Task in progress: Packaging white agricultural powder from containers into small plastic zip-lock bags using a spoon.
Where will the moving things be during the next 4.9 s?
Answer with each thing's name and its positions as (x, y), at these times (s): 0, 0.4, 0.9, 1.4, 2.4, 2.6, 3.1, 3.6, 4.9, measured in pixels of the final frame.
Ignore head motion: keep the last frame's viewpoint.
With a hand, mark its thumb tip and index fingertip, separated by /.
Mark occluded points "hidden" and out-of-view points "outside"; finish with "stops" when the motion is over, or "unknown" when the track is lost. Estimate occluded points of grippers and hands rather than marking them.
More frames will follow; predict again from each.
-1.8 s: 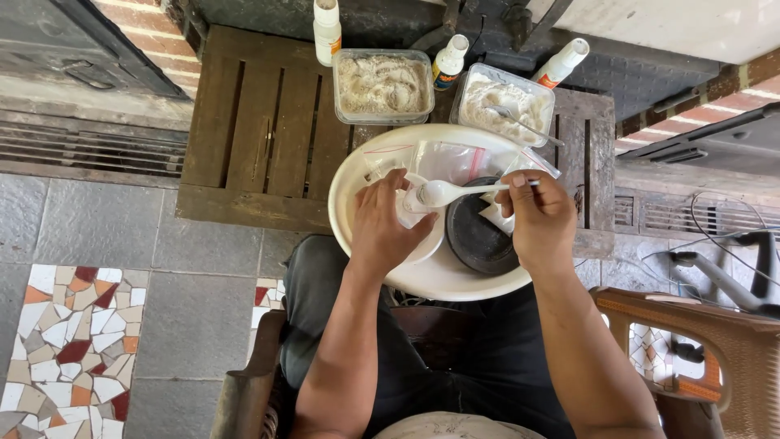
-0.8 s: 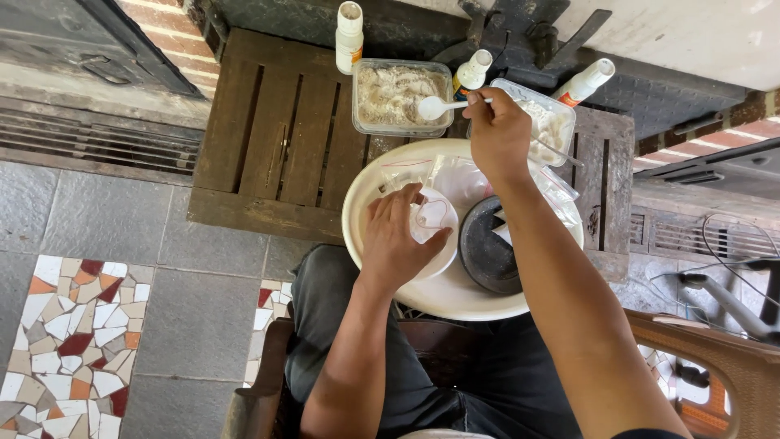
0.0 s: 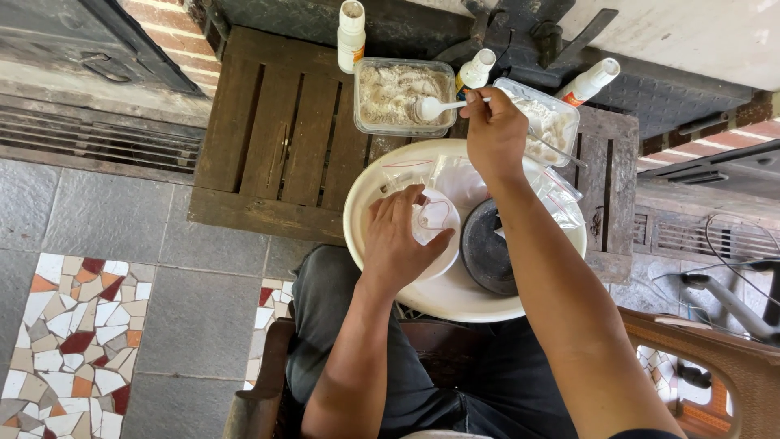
white plastic spoon: (450, 106) (465, 114) (487, 213) (486, 218) (484, 229) (483, 247) (492, 260) (474, 260) (473, 264)
small clear zip-lock bag with powder: (431, 216) (431, 218) (432, 221) (433, 231) (448, 242) (446, 255) (447, 252) (443, 252) (445, 261)
left hand: (446, 232)/(422, 187) (446, 232)/(421, 187) (449, 236)/(426, 192) (439, 243)/(431, 204) (406, 239)/(417, 223) (414, 231)/(434, 234) (402, 229)/(418, 226) (400, 228)/(417, 225) (402, 229)/(418, 235)
right hand: (476, 94)/(468, 98) (507, 101)/(494, 106) (536, 204)/(520, 207) (443, 237)/(443, 226) (486, 231)/(486, 224) (489, 245)/(490, 237) (509, 257)/(512, 252) (492, 258)/(489, 258) (490, 261)/(495, 260)

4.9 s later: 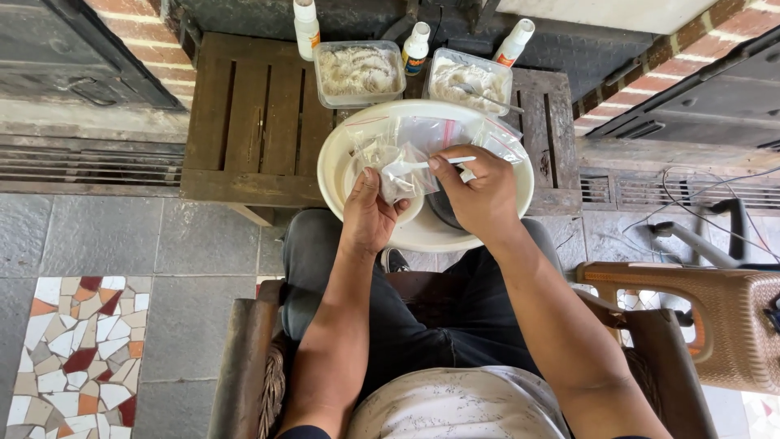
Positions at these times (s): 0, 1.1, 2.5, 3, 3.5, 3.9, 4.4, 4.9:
white plastic spoon: (422, 165) (460, 102) (401, 59) (405, 60) (437, 69) (465, 126) (457, 131) (441, 119)
small clear zip-lock bag with powder: (403, 178) (377, 161) (378, 162) (376, 159) (374, 158) (381, 157) (385, 160) (374, 160)
left hand: (367, 165)/(382, 169) (334, 155)/(364, 154) (335, 161)/(352, 154) (335, 160)/(352, 154) (334, 160)/(353, 151) (341, 155)/(360, 150) (343, 157)/(362, 152) (333, 157)/(358, 149)
right hand: (434, 159)/(437, 157) (496, 90)/(488, 97) (409, 51)/(410, 56) (418, 52)/(419, 57) (464, 64)/(462, 65) (506, 121)/(500, 125) (488, 128)/(485, 128) (465, 113)/(464, 109)

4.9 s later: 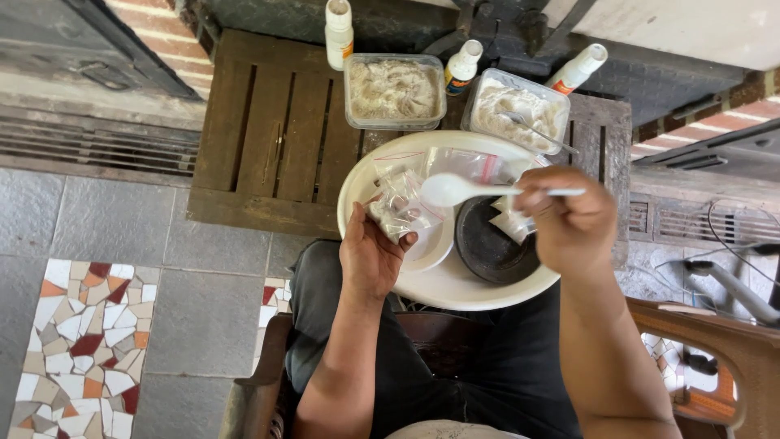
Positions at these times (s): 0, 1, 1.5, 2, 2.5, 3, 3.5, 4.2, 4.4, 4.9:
white plastic spoon: (490, 190) (430, 94) (436, 97) (448, 96) (499, 187) (485, 197) (494, 145) (425, 113) stops
small clear zip-lock bag with powder: (401, 210) (396, 206) (396, 206) (396, 206) (403, 207) (408, 205) (397, 205) (401, 203) (413, 212) (430, 234)
left hand: (355, 203)/(384, 195) (344, 200)/(379, 196) (344, 201)/(380, 195) (345, 201)/(380, 194) (351, 201)/(385, 195) (354, 201)/(388, 194) (345, 202)/(379, 192) (349, 201)/(387, 190) (369, 205)/(404, 195) (402, 223)/(417, 227)
right hand: (521, 189)/(520, 184) (445, 92)/(440, 92) (453, 95)/(448, 94) (468, 91)/(462, 91) (552, 187)/(537, 189) (514, 200)/(506, 197) (542, 139)/(531, 139) (440, 211)/(445, 190) (435, 216)/(441, 211) (462, 232)/(464, 246)

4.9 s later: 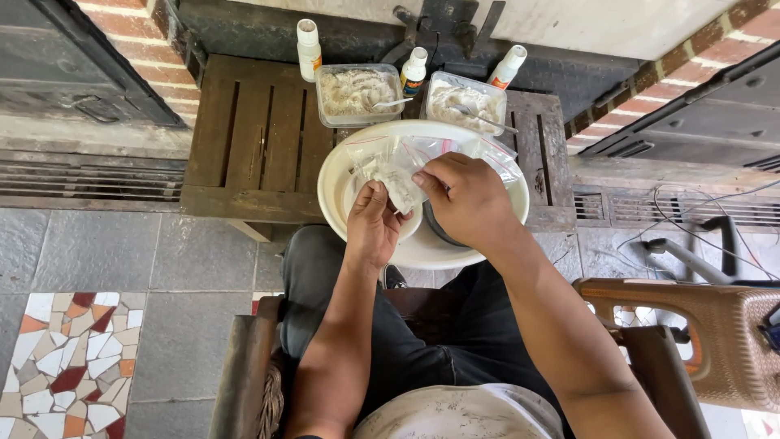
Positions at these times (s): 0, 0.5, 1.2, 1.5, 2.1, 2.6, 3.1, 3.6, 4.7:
small clear zip-lock bag with powder: (399, 183) (392, 183) (393, 190) (393, 194) (386, 190) (393, 183) (396, 188) (392, 186) (380, 178)
left hand: (376, 183)/(389, 186) (363, 181)/(369, 181) (368, 187)/(394, 189) (370, 184)/(396, 193) (361, 176)/(384, 184) (374, 163)/(398, 175) (385, 168)/(393, 186) (381, 171)/(387, 187) (365, 159)/(382, 175)
right hand: (422, 170)/(426, 182) (409, 190)/(414, 196) (410, 190)/(413, 195) (407, 195)/(410, 184) (406, 194)/(402, 190) (408, 193)/(397, 180) (410, 204)/(395, 173) (405, 192)/(400, 186) (396, 95)/(393, 89)

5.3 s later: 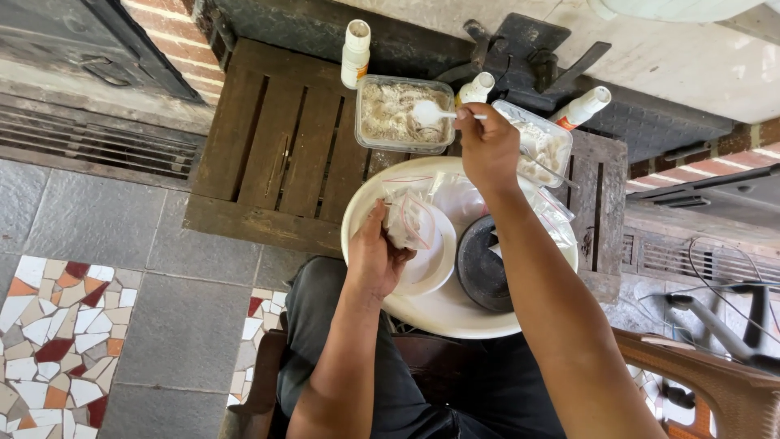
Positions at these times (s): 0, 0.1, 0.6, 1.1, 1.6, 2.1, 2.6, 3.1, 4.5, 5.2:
white plastic spoon: (445, 115) (440, 117) (451, 116) (442, 120) (464, 120) (508, 203) (500, 216) (500, 186) (452, 121) (472, 127)
left hand: (379, 198)/(403, 217) (379, 200)/(403, 217) (377, 200)/(401, 215) (377, 200)/(401, 215) (377, 199)/(400, 216) (376, 200)/(399, 212) (375, 202)/(398, 211) (361, 201)/(386, 207) stops
right hand: (463, 114)/(458, 114) (457, 116)/(452, 115) (468, 115)/(460, 114) (461, 118)/(456, 118) (487, 118)/(479, 117) (560, 203)/(551, 204) (537, 215)/(523, 214) (545, 185)/(531, 186) (471, 121)/(464, 118) (501, 123)/(491, 123)

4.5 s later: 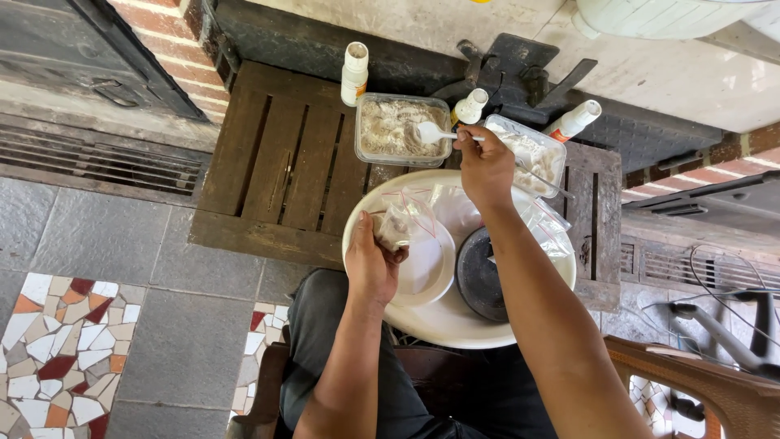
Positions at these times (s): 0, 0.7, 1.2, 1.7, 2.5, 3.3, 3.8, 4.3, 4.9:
white plastic spoon: (447, 135) (466, 141) (486, 203) (474, 216) (435, 134) (438, 132) (440, 134) (461, 134) (493, 209)
right hand: (465, 135)/(459, 132) (494, 136)/(485, 136) (535, 199)/(520, 199) (501, 215)/(492, 213) (456, 134)/(450, 130) (460, 129)/(454, 128) (457, 132)/(451, 129) (484, 130)/(477, 128) (538, 204)/(525, 204)

